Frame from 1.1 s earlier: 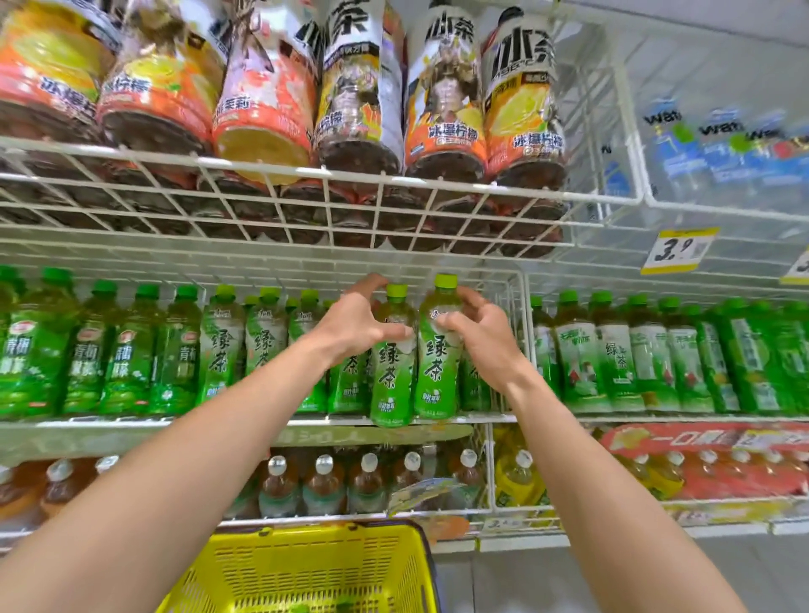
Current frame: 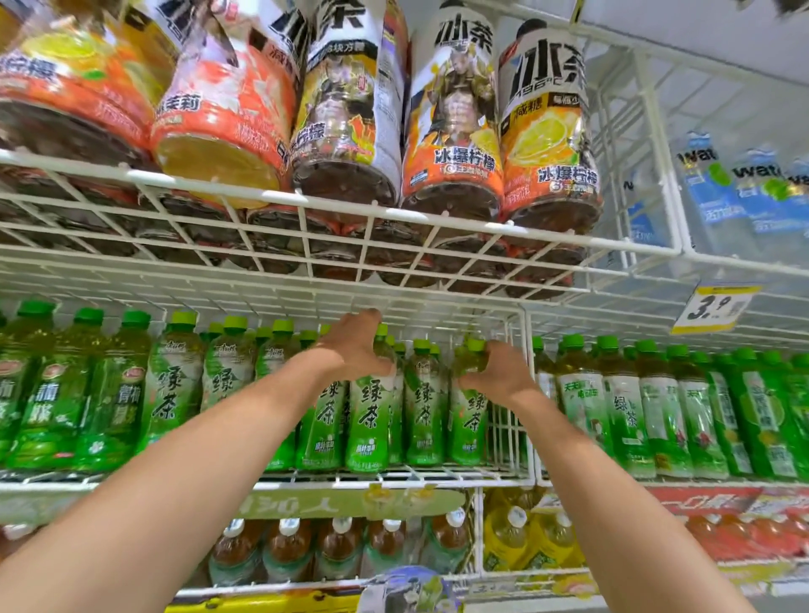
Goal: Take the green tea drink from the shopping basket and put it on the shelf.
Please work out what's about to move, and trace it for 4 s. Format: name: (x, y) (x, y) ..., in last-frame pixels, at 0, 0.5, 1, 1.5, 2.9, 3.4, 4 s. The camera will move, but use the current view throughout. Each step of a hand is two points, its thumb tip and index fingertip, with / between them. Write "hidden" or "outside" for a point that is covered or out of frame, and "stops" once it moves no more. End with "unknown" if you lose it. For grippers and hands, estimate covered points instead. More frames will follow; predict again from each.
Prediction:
left hand: (390, 372)/(380, 322) (390, 372)/(377, 325) (395, 364)/(384, 317) (315, 429)/(284, 390) outside outside outside
right hand: (453, 387)/(471, 373) (443, 381)/(468, 359) (431, 364)/(455, 338) (360, 421)/(396, 382) outside outside outside

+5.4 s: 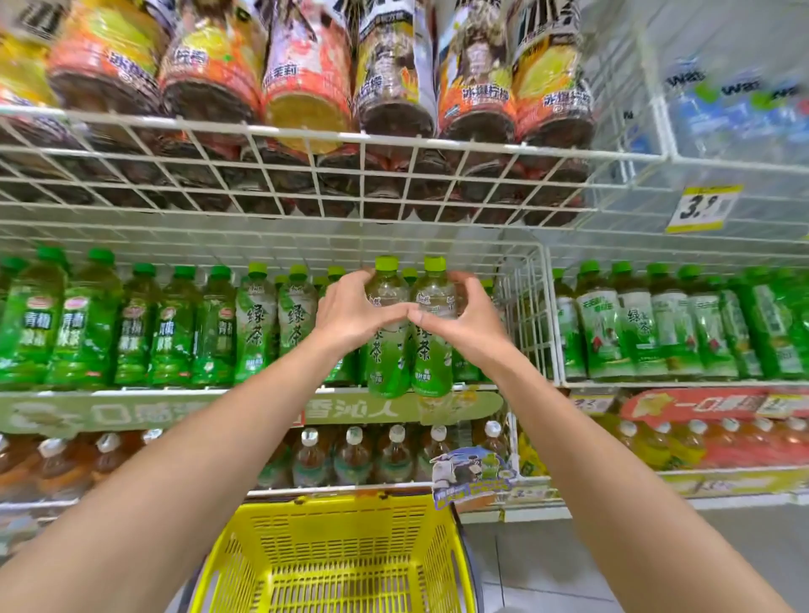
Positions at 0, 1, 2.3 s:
green tea bottle: (387, 330) (450, 322) (451, 331)
green tea bottle: (434, 329) (493, 321) (490, 326)
left hand: (421, 307)/(369, 269) (485, 300)/(456, 231) (463, 297)/(447, 273)
right hand: (408, 314)/(446, 272) (485, 305)/(508, 265) (478, 302)/(477, 284)

